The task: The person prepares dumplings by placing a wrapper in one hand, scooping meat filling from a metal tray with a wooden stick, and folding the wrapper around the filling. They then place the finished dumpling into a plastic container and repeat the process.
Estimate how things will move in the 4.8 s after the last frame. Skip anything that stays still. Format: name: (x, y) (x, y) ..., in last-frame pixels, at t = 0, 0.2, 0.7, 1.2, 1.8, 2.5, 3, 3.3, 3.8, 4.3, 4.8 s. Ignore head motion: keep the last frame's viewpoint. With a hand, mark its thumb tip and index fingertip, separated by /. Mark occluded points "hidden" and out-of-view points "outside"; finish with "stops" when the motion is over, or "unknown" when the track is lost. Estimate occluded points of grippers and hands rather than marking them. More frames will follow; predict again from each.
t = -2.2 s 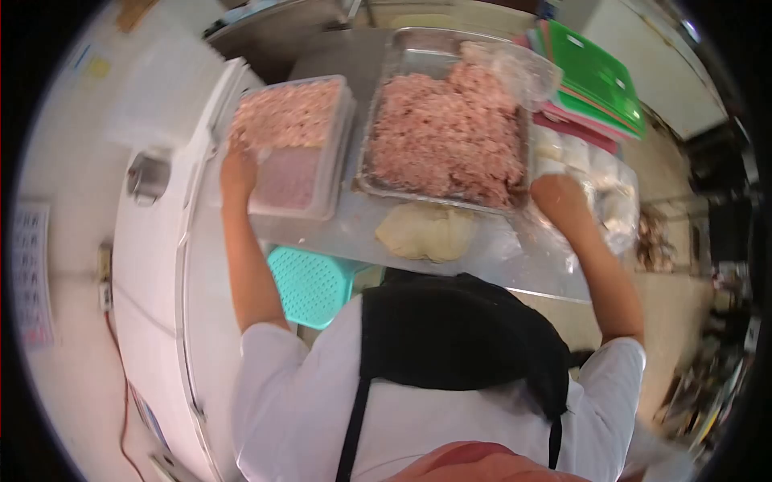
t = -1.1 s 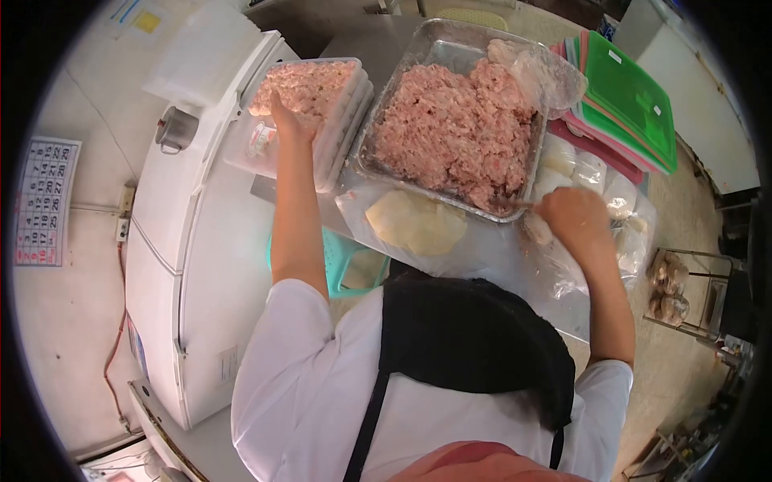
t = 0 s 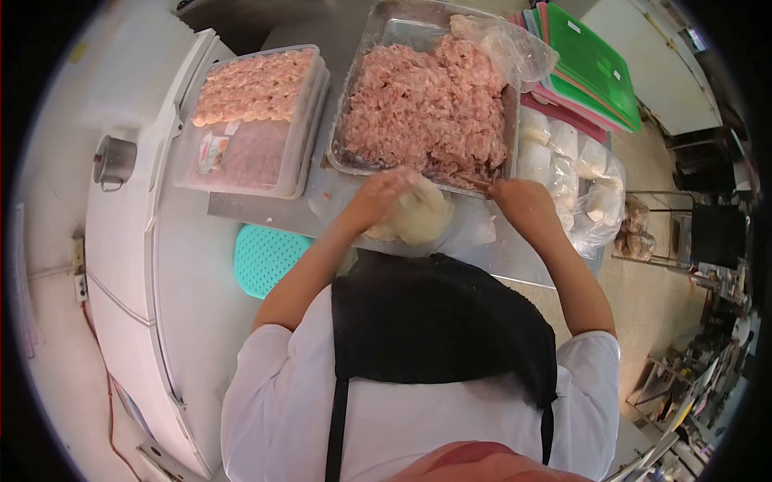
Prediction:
wooden spreading stick: (480, 184) (495, 177) (481, 182) (471, 186) (449, 176) (460, 182) (451, 142) (463, 140) (496, 135) (478, 131) (438, 162)
round dumpling wrapper: (421, 193) (386, 153) (368, 131) (341, 143) (343, 149) (351, 114) (387, 126) (400, 125) (438, 118) (421, 125) (401, 148)
left hand: (409, 181)/(414, 182) (375, 146)/(379, 133) (362, 132)/(365, 115) (329, 134)/(334, 124) (324, 141)/(332, 131) (298, 99)/(341, 86) (340, 100)/(387, 86) (361, 93)/(406, 82) (461, 136)/(452, 75) (440, 146)/(423, 114) (418, 189)/(423, 145)
right hand: (507, 194)/(509, 198) (515, 183)/(526, 184) (499, 192)/(500, 195) (485, 194)/(493, 198) (459, 179)/(461, 180) (465, 185)/(478, 191) (491, 163)/(484, 144) (520, 169)/(505, 143) (537, 161)/(526, 156) (521, 156)/(513, 140) (481, 195)/(475, 180)

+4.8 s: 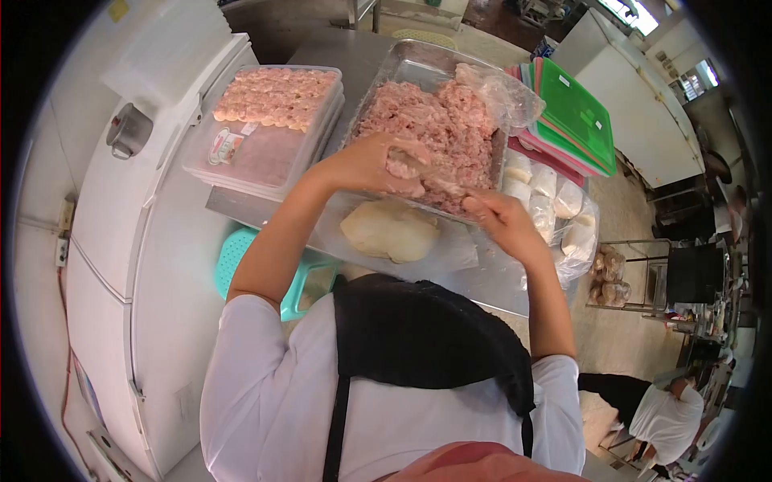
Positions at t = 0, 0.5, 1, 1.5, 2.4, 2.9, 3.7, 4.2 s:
wooden spreading stick: (434, 178) (365, 146) (413, 194) (459, 226) (474, 213) (488, 201) (451, 199) (474, 198)
round dumpling wrapper: (404, 164) (324, 148) (278, 139) (297, 140) stops
round dumpling wrapper: hidden hidden hidden hidden hidden hidden (388, 190) (390, 155)
left hand: (417, 196)/(423, 163) (322, 175)/(328, 136) (271, 156)/(275, 128) (295, 150)/(297, 110) (398, 228)/(410, 217) (415, 251)/(423, 236) (381, 184)/(390, 181) (378, 150)/(376, 142)
right hand: (468, 207)/(464, 197) (405, 177)/(404, 158) (424, 226)/(429, 213) (457, 264)/(455, 253) (492, 224)/(492, 227) (512, 205)/(517, 208) (466, 200)/(474, 210) (481, 200)/(484, 215)

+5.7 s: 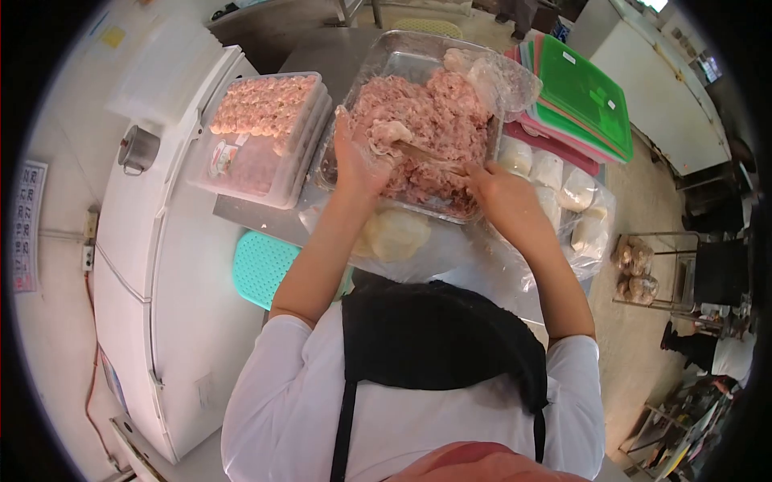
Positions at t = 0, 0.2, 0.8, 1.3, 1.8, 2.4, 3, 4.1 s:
wooden spreading stick: (434, 160) (418, 152) (424, 169) (450, 175) (349, 185) (340, 192) (410, 220) (444, 204)
round dumpling wrapper: (386, 136) (388, 140) (398, 156) (380, 154) (319, 164) (240, 157) (267, 149) (269, 144)
left hand: (344, 116)/(386, 113) (348, 106)/(391, 104) (405, 176)/(410, 148) (388, 175)/(383, 143) (326, 189)/(331, 149) (246, 175)/(246, 151) (267, 147)/(265, 123) (398, 246)/(405, 234)
right hand: (475, 186)/(474, 168) (461, 182)/(456, 164) (474, 193)/(463, 180) (481, 191)/(482, 181) (388, 203)/(390, 185) (352, 221)/(362, 202) (413, 258)/(418, 249) (464, 205)/(467, 206)

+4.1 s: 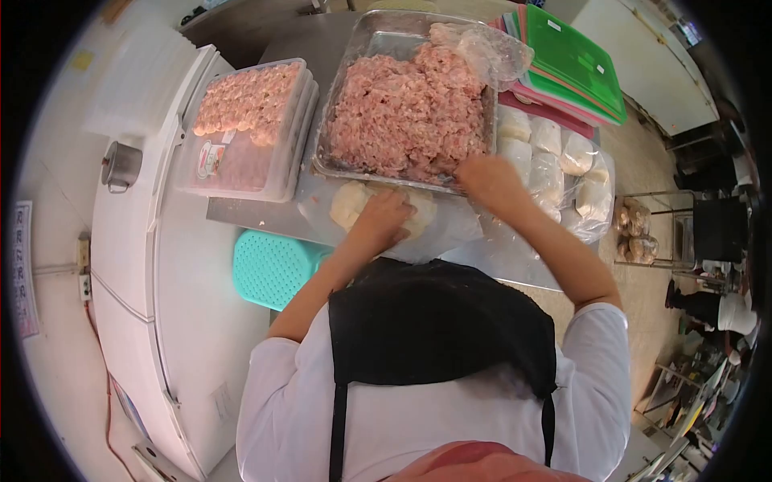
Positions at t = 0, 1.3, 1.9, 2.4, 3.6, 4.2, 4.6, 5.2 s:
wooden spreading stick: (450, 178) (410, 124) (480, 182) (397, 123) (454, 131) (452, 146) (420, 141) (368, 140)
round dumpling wrapper: hidden (345, 119) (328, 110) (369, 119) (404, 126) (405, 135) (380, 137) (230, 143)
left hand: (407, 226)/(413, 212) (324, 107)/(342, 97) (287, 95)/(328, 88) (319, 94)/(367, 90) (423, 147)/(417, 120) (420, 154)/(422, 116) (394, 156)/(381, 114) (237, 157)/(231, 131)
right hand: (470, 177)/(473, 178) (427, 138)/(426, 146) (508, 180)/(518, 187) (424, 154)/(422, 143) (501, 150)/(493, 134) (498, 170)/(487, 157) (469, 164)/(471, 147) (398, 179)/(404, 161)

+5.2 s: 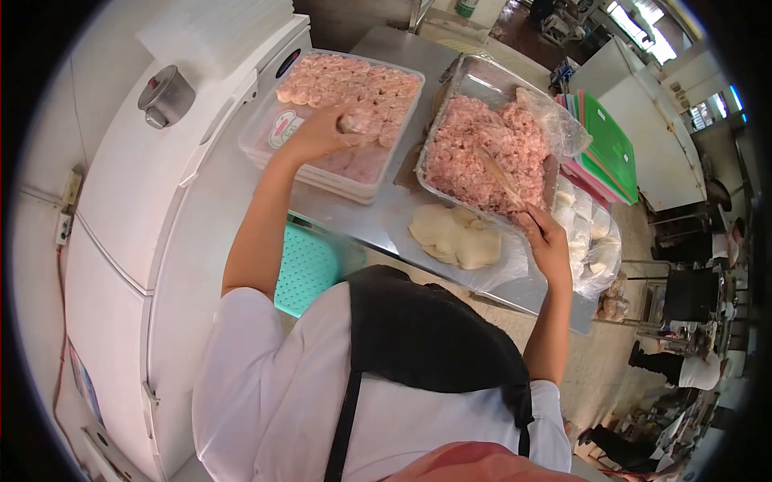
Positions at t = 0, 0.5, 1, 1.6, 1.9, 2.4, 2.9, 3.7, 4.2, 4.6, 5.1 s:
wooden spreading stick: (502, 178) (504, 217) (544, 228) (546, 234) (542, 229) (542, 225) (506, 217) (512, 173) (525, 171) (562, 192) (553, 218)
round dumpling wrapper: hidden hidden hidden hidden hidden (495, 187) (453, 149) (468, 143) (487, 144) (537, 171) (497, 152)
left hand: (359, 141)/(357, 112) (357, 140)/(349, 102) (365, 141)/(363, 108) (487, 258)/(496, 249) (501, 251)/(499, 247) (489, 184)/(484, 170) (450, 142)/(454, 133) (442, 108)/(478, 121) (472, 104)/(493, 118) (547, 199)/(555, 174) (505, 167)/(496, 132)
right hand: (523, 218)/(524, 205) (509, 251)/(509, 241) (559, 239)/(567, 245) (563, 243)/(562, 246) (556, 241)/(557, 242) (557, 231)/(560, 234) (512, 222)/(516, 228) (533, 204)/(534, 193) (554, 206)/(553, 190) (583, 220)/(574, 208) (572, 223)/(576, 226)

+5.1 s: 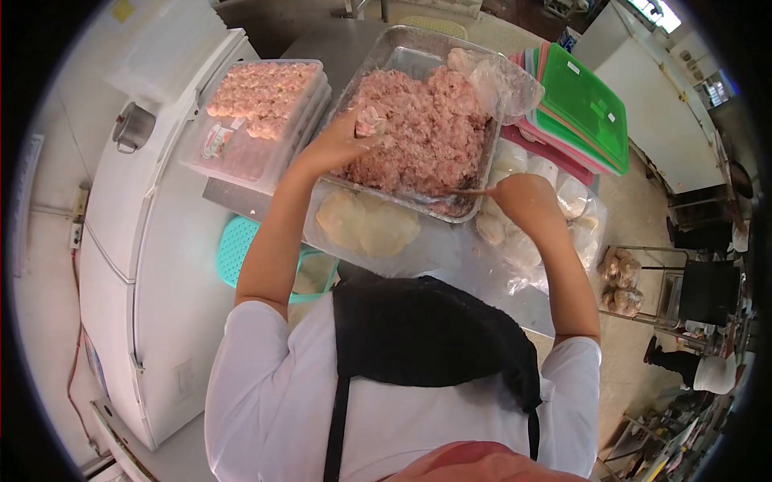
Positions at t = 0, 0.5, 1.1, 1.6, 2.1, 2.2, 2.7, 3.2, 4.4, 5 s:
wooden spreading stick: (470, 192) (445, 160) (464, 171) (437, 172) (424, 168) (430, 163) (386, 160) (366, 167) (426, 193) (421, 164)
round dumpling wrapper: (369, 123) (395, 149) (368, 136) (357, 144) (389, 152) (391, 155) (329, 145) (232, 137) (242, 126) (242, 126)
left hand: (379, 138)/(371, 101) (406, 169)/(416, 129) (379, 154)/(374, 116) (373, 157)/(366, 130) (406, 176)/(410, 154) (400, 177)/(404, 154) (340, 175)/(346, 133) (232, 152)/(228, 128) (343, 223)/(353, 206) (382, 227)/(389, 216)
right hand: (498, 196)/(510, 200) (485, 184)/(481, 183) (472, 165)/(473, 165) (462, 183)/(461, 191) (463, 190)/(456, 173) (475, 179)/(472, 164) (419, 183)/(421, 165) (377, 198)/(385, 188) (452, 197)/(459, 203) (452, 173)/(455, 176)

